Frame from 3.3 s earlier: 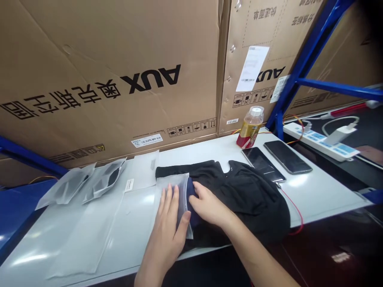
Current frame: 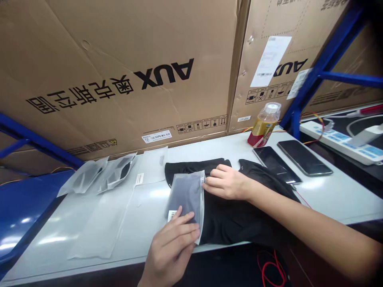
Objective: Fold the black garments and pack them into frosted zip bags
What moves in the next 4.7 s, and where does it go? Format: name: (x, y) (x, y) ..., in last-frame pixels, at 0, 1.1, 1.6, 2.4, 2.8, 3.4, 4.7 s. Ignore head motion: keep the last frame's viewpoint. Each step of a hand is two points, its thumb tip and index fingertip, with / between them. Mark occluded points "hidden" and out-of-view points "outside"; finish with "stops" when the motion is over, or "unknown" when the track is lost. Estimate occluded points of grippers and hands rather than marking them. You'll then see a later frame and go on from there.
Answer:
navy folded garment: (187, 199) (190, 200) (154, 182) (114, 162) stops
frosted zip bag: (186, 203) (189, 204) (152, 188) (108, 170) stops
black garment: (233, 209) (233, 209) (233, 209) (233, 199) (233, 199) (229, 203) (227, 206)
left hand: (189, 237)/(203, 237) (182, 227)/(197, 202) unknown
right hand: (208, 187)/(206, 187) (219, 175)/(221, 177) (236, 197)/(226, 184) (262, 174)/(263, 168) (266, 188)/(264, 182) (254, 210)/(240, 193) (284, 232)/(277, 231)

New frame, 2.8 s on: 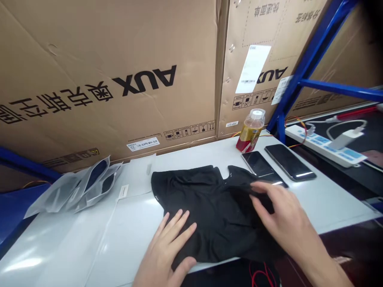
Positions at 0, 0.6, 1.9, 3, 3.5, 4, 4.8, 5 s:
black garment: (218, 217) (215, 220) (213, 223) (228, 226) (230, 222) (201, 224) (200, 219) (201, 216)
left hand: (194, 258)/(197, 223) (193, 259)/(197, 227) (170, 264)/(174, 264) (227, 230)/(230, 205) (233, 232)/(233, 204) (219, 235)/(222, 212) (204, 232)/(203, 204) (198, 231)/(199, 205)
right hand: (253, 200)/(251, 193) (242, 223)/(228, 206) (272, 248)/(266, 246) (266, 207)/(257, 189) (252, 210)/(250, 195) (214, 208)/(212, 188) (213, 223)/(199, 206) (214, 209)/(218, 193)

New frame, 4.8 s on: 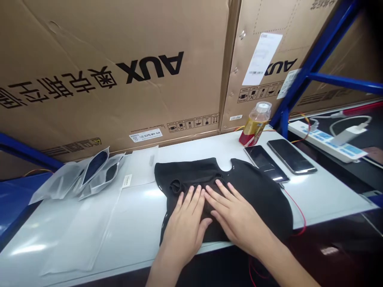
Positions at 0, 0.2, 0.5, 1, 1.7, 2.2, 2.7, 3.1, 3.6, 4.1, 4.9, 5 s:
black garment: (203, 206) (204, 203) (202, 200) (194, 197) (195, 203) (193, 203) (199, 194) (194, 201) (194, 201) (184, 203) (172, 212) (170, 212)
frosted zip bag: (81, 234) (81, 234) (81, 234) (81, 234) (81, 234) (87, 214) (156, 208) (160, 211) (162, 209) (162, 207) (162, 216) (161, 216)
left hand: (207, 218)/(206, 193) (202, 217)/(202, 193) (199, 217)/(204, 195) (180, 210)/(181, 198) (184, 208)/(189, 188) (86, 227)/(84, 229) (148, 212)/(152, 205) (162, 208)/(166, 210) (171, 205)/(176, 200) (168, 201)/(173, 196) (168, 208)/(173, 188) (169, 208)/(171, 187)
right hand: (216, 210)/(203, 194) (218, 197)/(221, 182) (218, 193)/(215, 188) (205, 193)/(194, 181) (198, 210)/(192, 189) (199, 211)/(193, 190) (174, 212)/(167, 214) (195, 193)/(186, 186) (194, 199)/(199, 195) (187, 202)/(188, 182) (171, 232)/(167, 224) (175, 237)/(169, 231)

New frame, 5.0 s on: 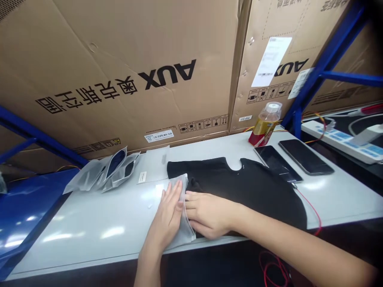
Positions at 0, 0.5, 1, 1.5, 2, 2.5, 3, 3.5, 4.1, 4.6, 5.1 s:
black garment: (183, 206) (178, 209) (174, 208) (173, 210) (174, 214) (169, 200) (167, 200) (132, 186) (186, 185) (156, 173) (101, 169)
frosted zip bag: (176, 207) (174, 209) (172, 208) (173, 208) (174, 212) (168, 199) (167, 200) (133, 184) (186, 183) (157, 171) (101, 167)
left hand: (182, 201)/(184, 182) (181, 201)/(181, 181) (188, 207)/(187, 183) (186, 209)/(185, 186) (185, 178)/(186, 178) (169, 163)/(172, 167) (187, 210)/(180, 189) (136, 193)/(129, 178) (185, 207)/(196, 186) (152, 193)/(162, 177) (124, 160)/(121, 160)
right hand: (189, 226)/(183, 221) (190, 226)/(179, 206) (176, 221)/(166, 212) (185, 227)/(182, 222) (194, 176)/(191, 179) (185, 209)/(190, 217) (205, 209)/(201, 189) (205, 208)/(201, 189) (213, 203)/(206, 182) (217, 201)/(213, 180) (217, 204)/(210, 189)

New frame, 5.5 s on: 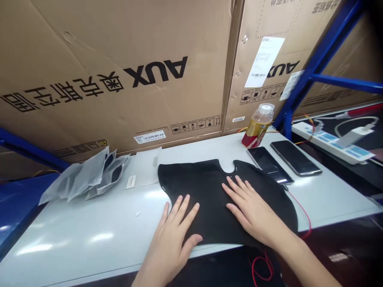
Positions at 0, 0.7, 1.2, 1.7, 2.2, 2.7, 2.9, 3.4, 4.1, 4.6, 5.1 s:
black garment: (224, 203) (225, 215) (219, 221) (217, 220) (215, 210) (217, 213) (217, 214) (217, 200) (198, 197) (202, 198) (207, 199)
left hand: (197, 233)/(201, 205) (195, 219)/(197, 196) (195, 219)/(197, 196) (188, 211)/(192, 195) (165, 178)/(169, 179) (176, 255)/(186, 226) (171, 253)/(183, 241) (199, 208)/(207, 193) (217, 200)/(224, 192) (191, 210)/(195, 193) (200, 221)/(206, 204)
right hand: (230, 205)/(223, 185) (243, 178)/(237, 169) (246, 205)/(243, 204) (226, 194)/(228, 198) (221, 168)/(214, 171) (274, 255)/(256, 229) (283, 248)/(267, 234) (256, 198)/(257, 186) (233, 200)/(227, 174) (234, 210)/(225, 194) (234, 192)/(242, 193)

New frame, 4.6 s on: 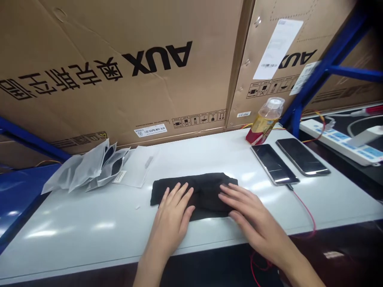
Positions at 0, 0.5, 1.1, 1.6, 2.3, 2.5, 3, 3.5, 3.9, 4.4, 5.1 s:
black garment: (202, 195) (209, 196) (192, 199) (190, 197) (200, 209) (212, 222) (222, 187) (200, 192) (199, 185) stops
frosted zip bag: (134, 168) (134, 168) (134, 168) (134, 168) (161, 169) (167, 177) (169, 178) (170, 185) (170, 184) (169, 186) (171, 190)
left hand: (191, 206)/(195, 189) (200, 218)/(206, 201) (187, 206)/(188, 184) (191, 209)/(193, 186) (156, 180)/(158, 177) (163, 191)/(170, 191) (169, 200)/(183, 192) (177, 198)/(187, 179) (177, 202)/(184, 177) (180, 205)/(180, 176) (184, 187)/(188, 171)
right hand: (236, 209)/(227, 192) (236, 190)/(245, 192) (201, 205)/(191, 186) (196, 207)/(192, 186) (194, 258)/(188, 209) (226, 250)/(201, 225) (232, 202)/(226, 175) (210, 209)/(189, 188) (198, 192)/(188, 175) (188, 201)/(183, 176) (187, 203)/(176, 187)

